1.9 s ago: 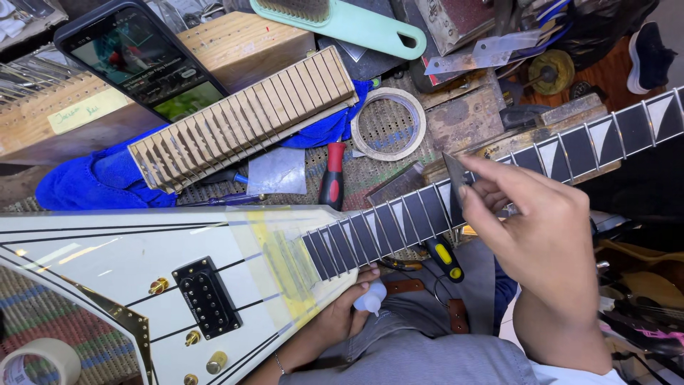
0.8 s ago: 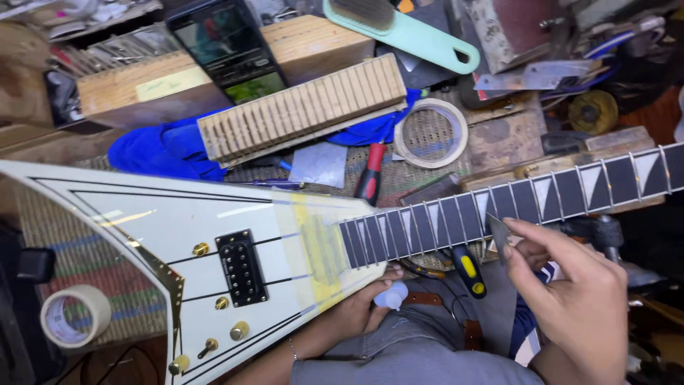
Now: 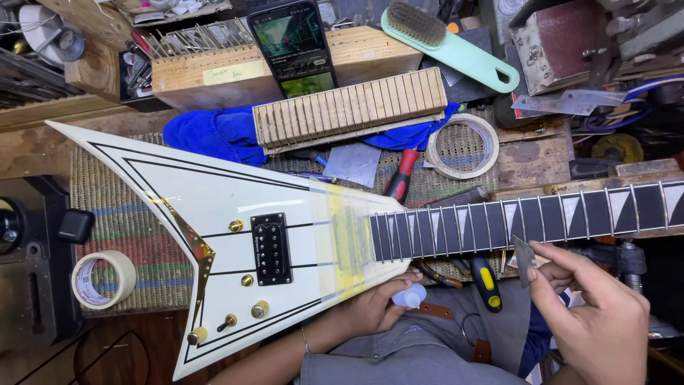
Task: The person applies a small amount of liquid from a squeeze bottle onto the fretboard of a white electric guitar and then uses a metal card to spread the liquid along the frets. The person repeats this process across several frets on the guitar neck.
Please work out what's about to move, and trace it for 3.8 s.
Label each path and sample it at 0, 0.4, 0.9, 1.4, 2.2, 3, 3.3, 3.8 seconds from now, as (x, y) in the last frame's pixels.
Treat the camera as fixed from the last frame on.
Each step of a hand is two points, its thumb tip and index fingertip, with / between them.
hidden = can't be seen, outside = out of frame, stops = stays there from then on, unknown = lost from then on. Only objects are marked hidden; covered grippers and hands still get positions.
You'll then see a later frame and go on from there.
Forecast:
thin grey metal card: (524, 259) (512, 279) (476, 303) (472, 305) (464, 306) (457, 301) stops
left hand: (408, 304)/(410, 284) (413, 308)/(411, 284) (407, 316)/(406, 285) (408, 313)/(409, 280) (407, 320)/(402, 285) (405, 307)/(402, 279) stops
right hand: (537, 271)/(539, 243) (521, 292)/(524, 260) (486, 309)/(484, 286) (475, 317)/(479, 290) (470, 316)/(472, 292) (463, 311)/(463, 289) stops

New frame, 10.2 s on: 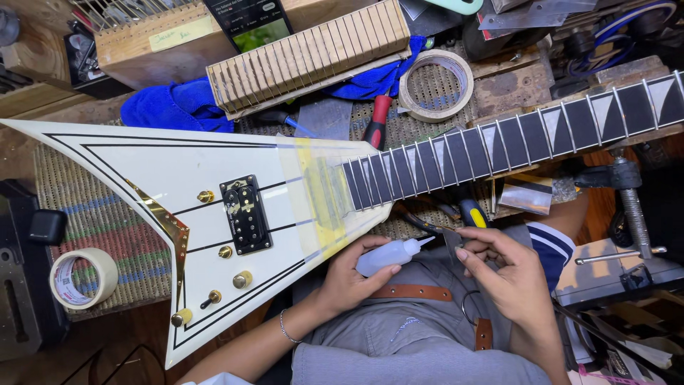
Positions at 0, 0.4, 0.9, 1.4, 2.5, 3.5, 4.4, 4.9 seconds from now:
thin grey metal card: (453, 245) (459, 234) (457, 226) (457, 222) (468, 239) (479, 154) (479, 153) (476, 148)
left hand: (394, 270)/(387, 242) (396, 272)/(389, 245) (397, 276)/(388, 254) stops
right hand: (461, 256)/(457, 232) (467, 244)/(465, 220) (466, 236)/(465, 212) (467, 234)/(467, 209) (484, 247)/(472, 220) (492, 161)/(487, 134) (492, 161)/(486, 134) (485, 158)/(481, 133)

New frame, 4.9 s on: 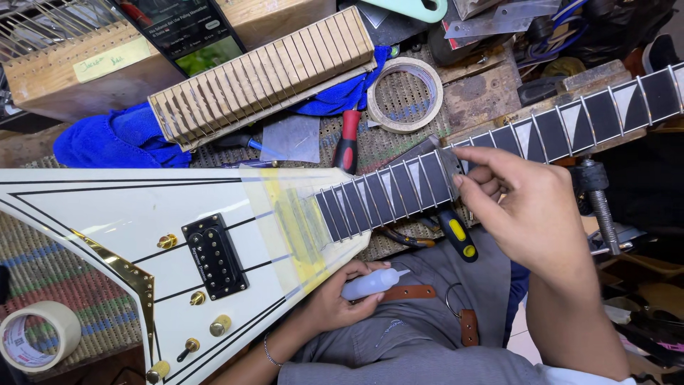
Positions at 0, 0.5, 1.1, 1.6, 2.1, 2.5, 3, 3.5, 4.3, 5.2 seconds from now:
thin grey metal card: (450, 170) (445, 162) (447, 170) (451, 183) (444, 166) (454, 198) (443, 164) (458, 203) (462, 212) (450, 168)
right hand: (461, 181)/(455, 153) (456, 171)/(447, 142) (459, 181)/(452, 154) (463, 198)/(457, 168) (453, 175)/(448, 145) (464, 214)/(463, 184) (451, 173)/(446, 145) (469, 217)/(467, 186) (474, 230)/(471, 198) (460, 181)/(452, 152)

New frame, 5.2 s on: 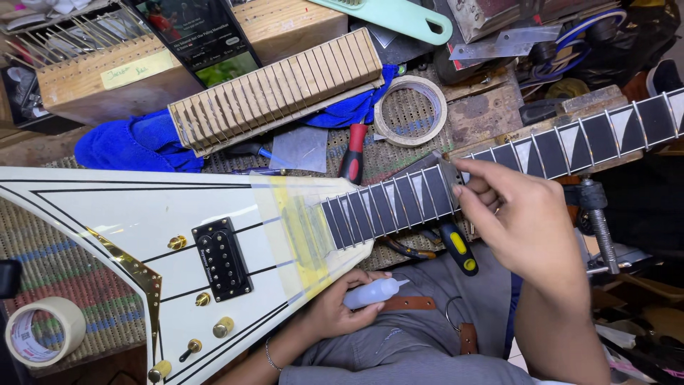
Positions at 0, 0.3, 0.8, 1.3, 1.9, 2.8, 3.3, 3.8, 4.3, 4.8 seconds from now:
small translucent squeeze bottle: (372, 292) (371, 292) (371, 292) (394, 290) (406, 275) stops
thin grey metal card: (451, 180) (447, 172) (466, 234) (459, 273) (466, 265) (460, 261) (458, 260) (457, 259) (458, 260) (471, 257)
left hand: (382, 308)/(372, 286) (380, 306)/(372, 284) (382, 309)/(373, 286) (404, 302)/(396, 276) (413, 289)/(405, 260) (410, 284)/(402, 255) (407, 284)/(399, 255) (407, 283)/(399, 255) (406, 284)/(398, 255) (408, 290)/(400, 260)
right hand: (461, 193)/(454, 164) (457, 181)/(449, 154) (479, 253)/(474, 221) (470, 283)/(463, 257) (477, 274)/(471, 251) (470, 268)/(462, 245) (468, 269)/(460, 245) (468, 267)/(460, 244) (469, 268)/(461, 245) (482, 265)/(475, 241)

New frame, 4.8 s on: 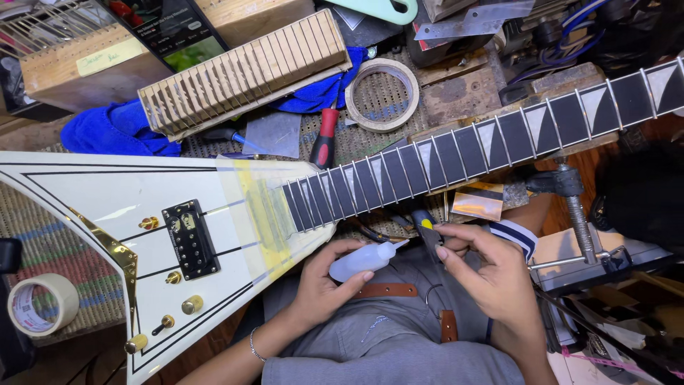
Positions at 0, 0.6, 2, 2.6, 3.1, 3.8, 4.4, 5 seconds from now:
thin grey metal card: (432, 243) (424, 241) (424, 209) (416, 196) (416, 196) (413, 188) (411, 184) (400, 153)
left hand: (369, 275)/(363, 246) (363, 277)/(356, 250) (356, 275)/(356, 245) stops
right hand: (441, 251)/(436, 227) (436, 249)/(432, 227) (432, 221)/(431, 192) (425, 209)/(423, 181) (424, 208)/(422, 180) (422, 202)/(419, 175) (418, 198)/(417, 172) (409, 164)/(405, 139)

